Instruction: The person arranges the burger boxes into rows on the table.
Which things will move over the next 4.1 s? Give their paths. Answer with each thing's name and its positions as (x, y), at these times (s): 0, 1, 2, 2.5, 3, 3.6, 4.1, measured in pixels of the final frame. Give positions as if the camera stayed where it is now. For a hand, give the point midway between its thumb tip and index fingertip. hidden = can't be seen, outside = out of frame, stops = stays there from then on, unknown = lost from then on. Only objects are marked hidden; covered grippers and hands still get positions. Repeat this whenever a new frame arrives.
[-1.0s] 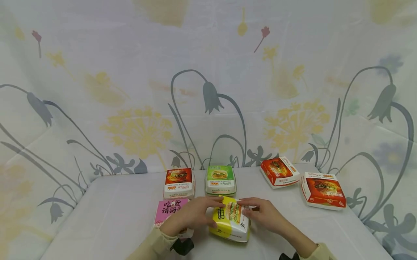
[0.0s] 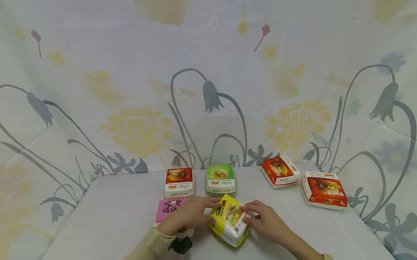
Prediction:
right hand: (241, 213) (239, 219) (238, 222) (236, 222) (239, 221) (250, 203) (271, 175)

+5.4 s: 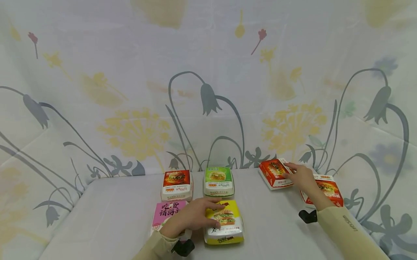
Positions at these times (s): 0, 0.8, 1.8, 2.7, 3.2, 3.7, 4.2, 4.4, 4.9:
red and white burger box: (278, 174) (275, 175) (265, 178) (261, 179) stops
left hand: (226, 215) (226, 216) (226, 216) (247, 181) (256, 183) (258, 184) (258, 180) (257, 180) (255, 179)
right hand: (283, 169) (282, 173) (271, 176) (269, 178) (268, 178) (271, 177) (274, 177) stops

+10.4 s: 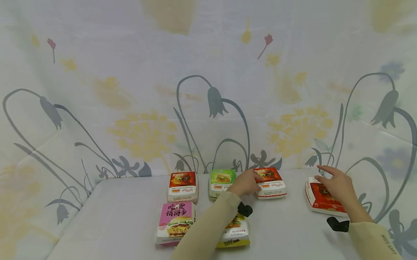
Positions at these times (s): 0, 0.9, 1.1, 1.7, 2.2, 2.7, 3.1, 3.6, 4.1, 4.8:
red and white burger box: (328, 196) (326, 200) (323, 202) (312, 211) (301, 219) (291, 223) (289, 223) (288, 223) (287, 223) (284, 226)
left hand: (264, 186) (264, 185) (264, 185) (264, 185) (264, 185) (265, 184) (268, 184) (270, 206) (273, 212) (275, 215)
right hand: (317, 171) (324, 181) (322, 184) (310, 192) (299, 199) (287, 203) (285, 203) stops

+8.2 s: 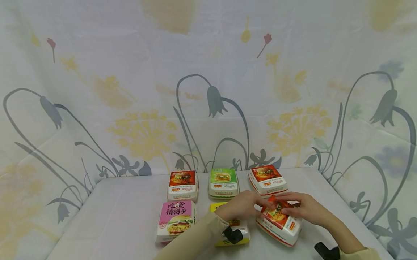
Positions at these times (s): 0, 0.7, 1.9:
red and white burger box: (280, 220) (282, 220) (288, 216)
right hand: (279, 203) (282, 205) (290, 204)

